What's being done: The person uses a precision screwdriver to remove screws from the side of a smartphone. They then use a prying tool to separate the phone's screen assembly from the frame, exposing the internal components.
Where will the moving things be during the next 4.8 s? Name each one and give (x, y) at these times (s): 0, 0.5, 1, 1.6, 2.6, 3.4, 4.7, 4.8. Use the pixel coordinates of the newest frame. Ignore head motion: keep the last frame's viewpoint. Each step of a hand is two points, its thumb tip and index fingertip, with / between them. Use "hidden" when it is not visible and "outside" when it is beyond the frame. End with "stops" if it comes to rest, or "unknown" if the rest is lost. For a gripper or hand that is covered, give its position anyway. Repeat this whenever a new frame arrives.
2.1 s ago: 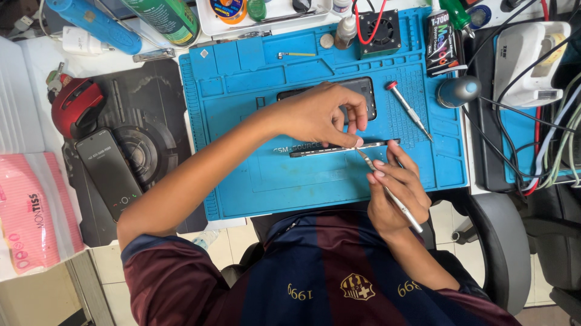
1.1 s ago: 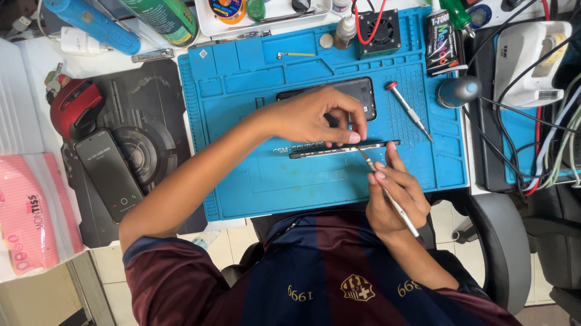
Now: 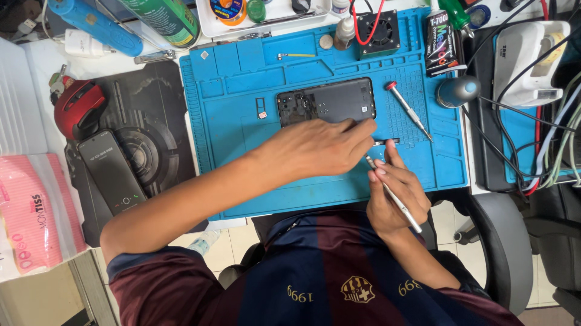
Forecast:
opened smartphone body with exposed battery: (378, 143) (377, 142) (371, 143) (369, 143) (346, 148) (350, 146) (335, 138) (336, 138)
silver craft knife (prying tool): (392, 195) (390, 194) (390, 192) (389, 192) (394, 194) (399, 192) (379, 122) (381, 122)
left hand: (353, 150)/(347, 143) (351, 145)/(350, 135) (353, 142)/(347, 133) (355, 144)/(349, 132) (355, 110)/(353, 117) (345, 133)/(338, 125) (317, 98)/(313, 96) (321, 95)/(318, 93)
right hand: (371, 169)/(376, 166) (371, 168)/(375, 166) (370, 167)/(375, 164) (370, 166)/(374, 164) (370, 161)/(375, 158) (377, 171)/(382, 166) (360, 121)/(361, 107) (361, 121)/(363, 107)

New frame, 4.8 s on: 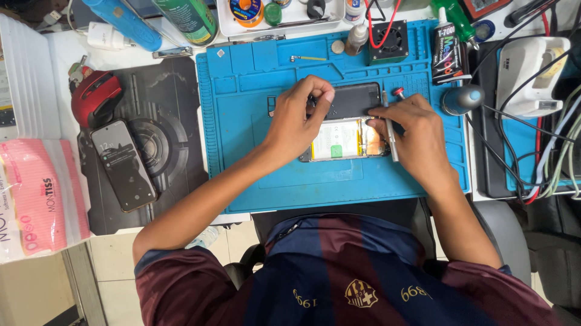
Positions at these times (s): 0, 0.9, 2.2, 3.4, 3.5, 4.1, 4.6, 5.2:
opened smartphone body with exposed battery: (343, 139) (345, 140) (345, 140) (345, 140) (345, 140) (349, 136) (362, 155) (365, 161)
silver craft knife (prying tool): (389, 125) (380, 115) (385, 109) (415, 108) (415, 105) (416, 97) (463, 151) (452, 169)
left hand: (332, 96)/(328, 95) (352, 104)/(357, 104) (358, 110)/(360, 103) (356, 91)/(350, 92) (356, 91)/(347, 91) (341, 161)/(335, 111) (352, 164)/(351, 145) (345, 173)/(373, 159)
right hand: (369, 123)/(371, 109) (361, 108)/(361, 96) (364, 102)/(367, 100) (398, 96)/(405, 102) (396, 94)/(405, 98) (405, 90)/(399, 79) (437, 139)/(438, 129) (425, 158)/(429, 149)

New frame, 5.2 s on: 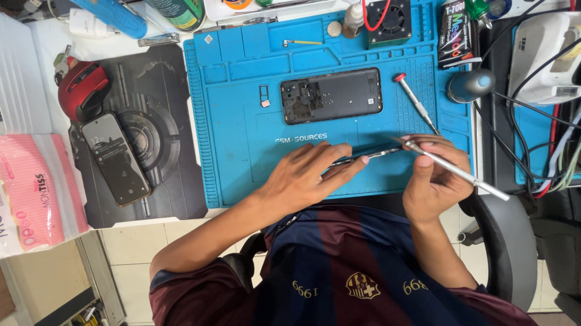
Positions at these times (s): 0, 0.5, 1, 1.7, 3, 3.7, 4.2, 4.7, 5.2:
opened smartphone body with exposed battery: (360, 158) (362, 158) (359, 153) (353, 167) (374, 168) stops
silver craft knife (prying tool): (451, 168) (451, 167) (430, 152) (407, 133) (437, 167) (435, 175) stops
left hand: (337, 171)/(366, 158) (336, 169)/(357, 153) (345, 167)/(345, 153) (356, 196)/(355, 179) (380, 220)/(392, 187) stops
right hand: (422, 157)/(428, 146) (420, 156)/(425, 145) (404, 139)/(412, 124) (370, 124)/(379, 104) (397, 155)/(402, 149) (392, 157)/(401, 153) stops

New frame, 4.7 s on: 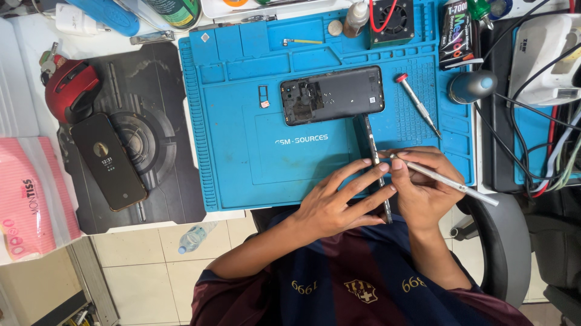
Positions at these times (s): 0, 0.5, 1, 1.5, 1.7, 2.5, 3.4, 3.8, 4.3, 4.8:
silver craft knife (prying tool): (439, 177) (440, 178) (446, 166) (443, 174) (441, 178) (433, 192) (435, 188) (441, 176) (442, 167) (444, 170)

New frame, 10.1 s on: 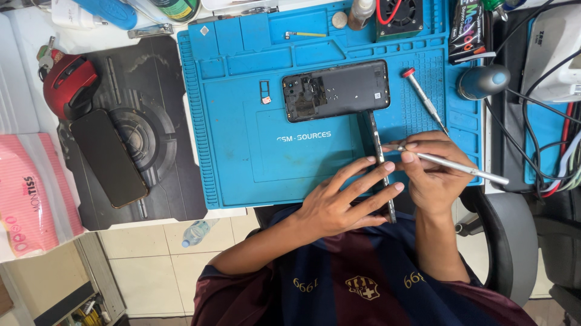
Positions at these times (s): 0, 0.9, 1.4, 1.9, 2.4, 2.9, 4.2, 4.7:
silver craft knife (prying tool): (448, 163) (442, 187) (427, 201) (427, 202) (434, 198) (436, 196) (439, 184) (437, 182)
right hand: (405, 151)/(412, 147) (394, 158)/(408, 154) (387, 163)/(401, 166) (386, 163)/(401, 166) (390, 163)/(408, 162) (395, 161)/(410, 158) stops

